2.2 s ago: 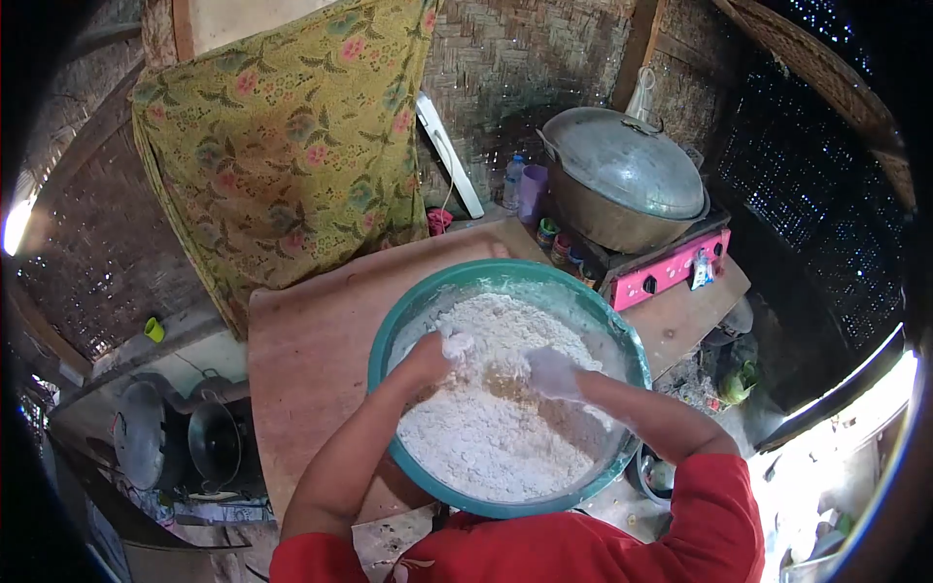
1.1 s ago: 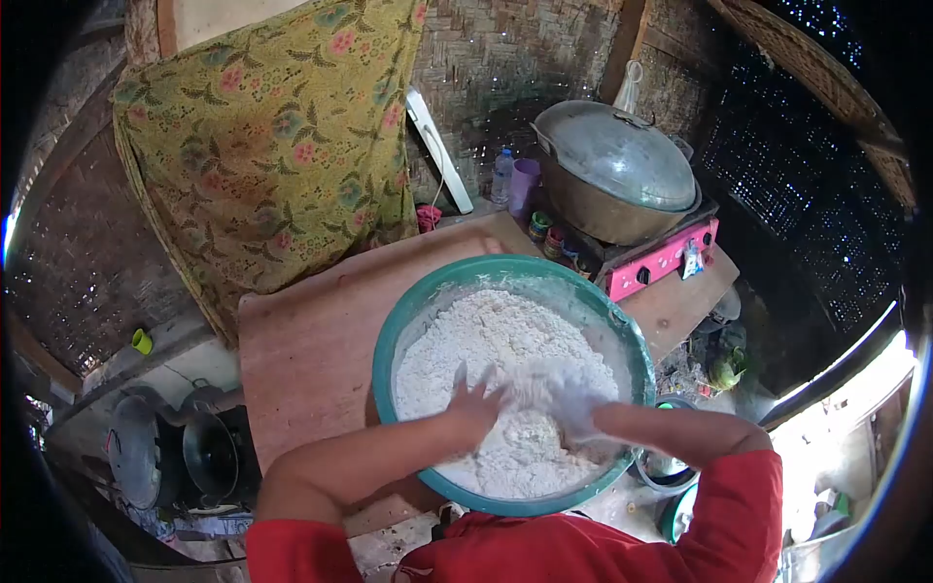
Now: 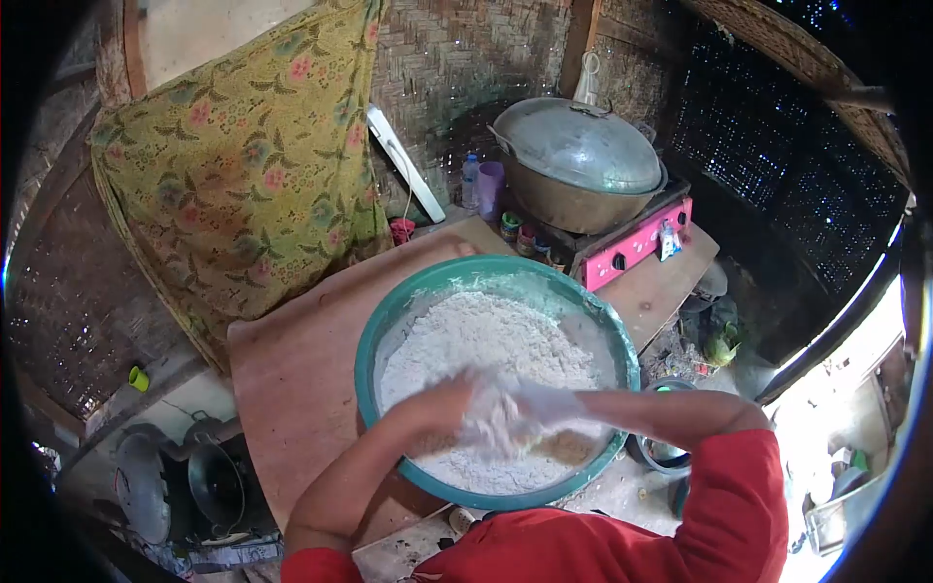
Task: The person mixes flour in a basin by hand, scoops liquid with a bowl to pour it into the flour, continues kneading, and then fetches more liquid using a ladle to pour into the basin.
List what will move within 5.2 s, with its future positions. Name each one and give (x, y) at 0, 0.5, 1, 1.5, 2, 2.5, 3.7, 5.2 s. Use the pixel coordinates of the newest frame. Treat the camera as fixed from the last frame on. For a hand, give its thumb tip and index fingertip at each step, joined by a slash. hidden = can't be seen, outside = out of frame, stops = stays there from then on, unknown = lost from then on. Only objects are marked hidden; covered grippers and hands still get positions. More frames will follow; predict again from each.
left hand: (483, 440)/(496, 373) (480, 375)/(493, 338) (436, 347)/(441, 331) (432, 340)/(435, 328) (448, 365)/(446, 349) (447, 354)/(442, 330) (450, 338)/(438, 317) (487, 359)/(492, 338)
right hand: (512, 432)/(491, 402) (507, 392)/(506, 376) (453, 472)/(445, 460) (470, 411)/(459, 392) (523, 425)/(493, 413) (470, 433)/(470, 410) (486, 348)/(486, 337) (512, 380)/(507, 356)

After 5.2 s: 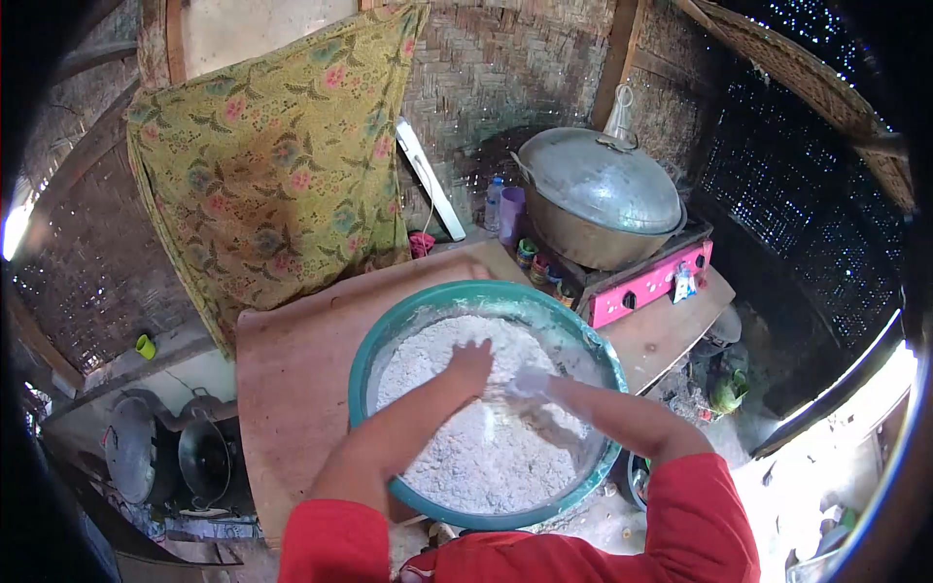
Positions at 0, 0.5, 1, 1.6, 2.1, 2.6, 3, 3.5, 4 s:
left hand: (480, 382)/(489, 362) (461, 413)/(459, 360) (447, 475)/(483, 411) (430, 467)/(460, 409) (460, 427)/(461, 397) (446, 374)/(427, 344) (446, 370)/(443, 362) (464, 386)/(466, 361) (439, 401)/(441, 378)
right hand: (503, 405)/(503, 381) (482, 355)/(477, 338) (530, 450)/(504, 406) (515, 474)/(486, 446) (506, 433)/(506, 415) (434, 402)/(440, 388) (487, 363)/(488, 358) (512, 425)/(498, 395) (450, 350)/(458, 342)

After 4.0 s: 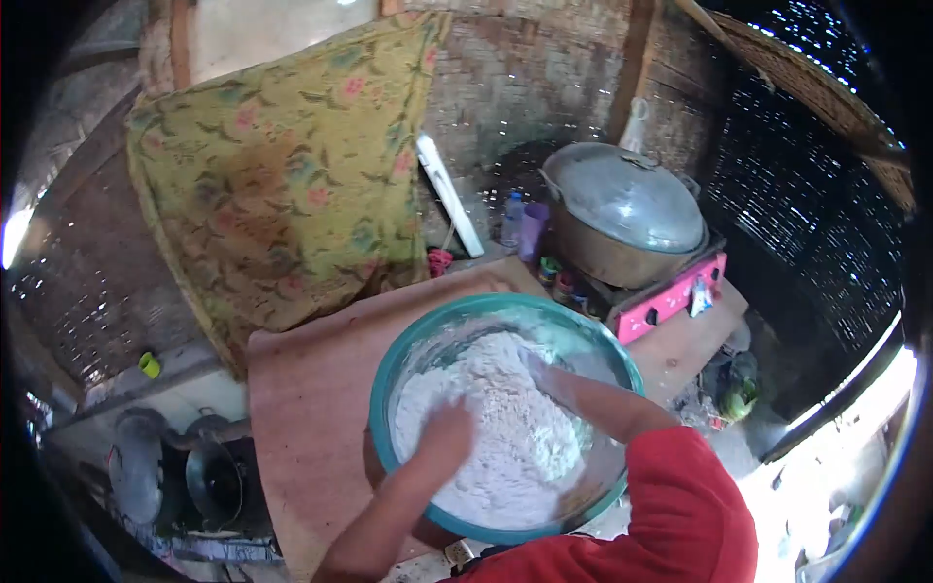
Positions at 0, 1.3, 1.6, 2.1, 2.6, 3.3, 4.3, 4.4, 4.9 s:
large teal plastic basin: (507, 418) (447, 417) (449, 418) (452, 417) (442, 417) (448, 417) (448, 422) (443, 425) (451, 419)
left hand: (477, 431)/(478, 407) (450, 390)/(448, 388) (439, 357)/(432, 351) (427, 346)/(421, 342) (428, 349)/(428, 358) (396, 323)/(398, 318) (447, 377)/(440, 391) (447, 401)/(440, 395) (426, 434)/(427, 416)
right hand: (483, 377)/(488, 366) (456, 430)/(445, 419) (453, 381)/(459, 384) (482, 352)/(483, 359) (449, 396)/(448, 391) (457, 339)/(450, 336) (471, 395)/(474, 376) (477, 419)/(478, 396) (498, 424)/(498, 421)

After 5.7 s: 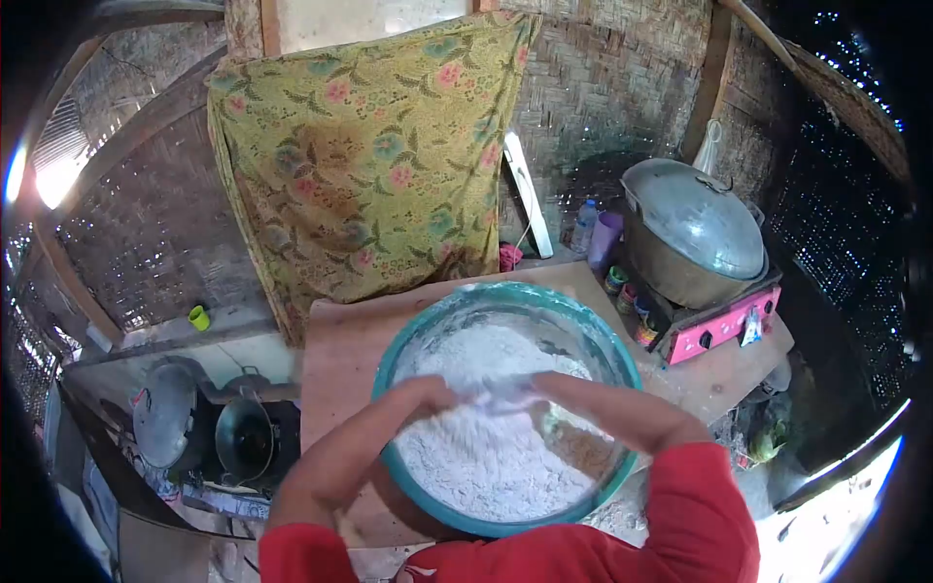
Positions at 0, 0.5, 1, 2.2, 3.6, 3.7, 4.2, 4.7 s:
left hand: (469, 401)/(452, 398) (455, 400)/(447, 366) (497, 371)/(479, 354) (477, 411)/(484, 388) (474, 493)/(503, 453) (482, 481)/(507, 441) (491, 434)/(500, 400) (456, 453)/(445, 426)
right hand: (484, 420)/(487, 404) (502, 391)/(503, 386) (534, 378)/(542, 381) (537, 411)/(530, 403) (533, 470)/(531, 442) (519, 452)/(524, 430) (515, 430)/(514, 414) (483, 430)/(482, 415)

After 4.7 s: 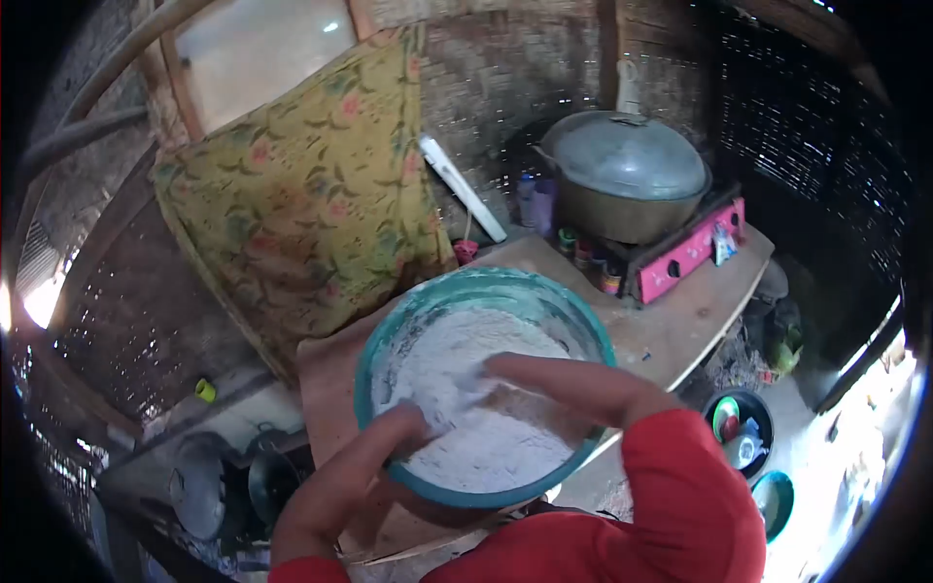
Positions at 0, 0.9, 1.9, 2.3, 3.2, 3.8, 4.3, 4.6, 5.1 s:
left hand: (445, 439)/(431, 418) (448, 395)/(431, 363) (467, 398)/(461, 371) (438, 382)/(432, 361) (428, 379)/(416, 360) (485, 382)/(477, 364) (437, 446)/(465, 397) (448, 397)/(452, 382) (477, 357)/(475, 340)
right hand: (466, 413)/(465, 400) (474, 345)/(469, 343) (495, 369)/(501, 357) (499, 374)/(500, 366) (451, 401)/(443, 392) (516, 376)/(509, 353) (501, 441)/(493, 428) (488, 401)/(493, 393) (479, 358)/(488, 350)

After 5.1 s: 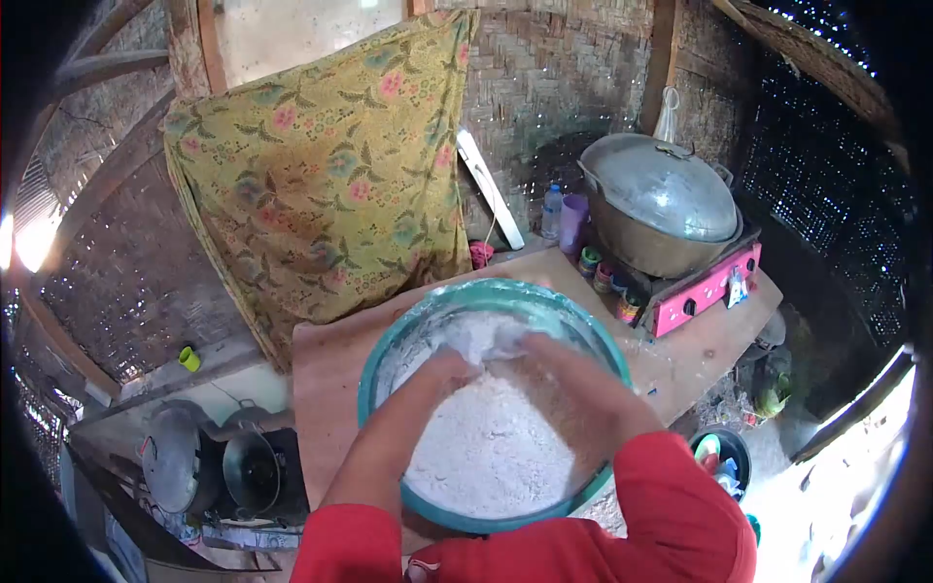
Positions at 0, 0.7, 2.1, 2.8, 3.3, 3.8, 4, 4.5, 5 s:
left hand: (489, 374)/(487, 354) (491, 402)/(484, 392) (465, 410)/(461, 374) (479, 402)/(474, 384) (473, 392)/(469, 378) (462, 400)/(460, 381) (449, 402)/(448, 381) (467, 378)/(461, 362) (493, 395)/(484, 358)
right hand: (490, 374)/(498, 365) (506, 393)/(513, 390) (504, 398)/(502, 384) (543, 366)/(533, 370) (540, 362)/(529, 361) (538, 374)/(526, 369) (569, 395)/(556, 391) (578, 436)/(566, 410) (751, 486)/(749, 475)

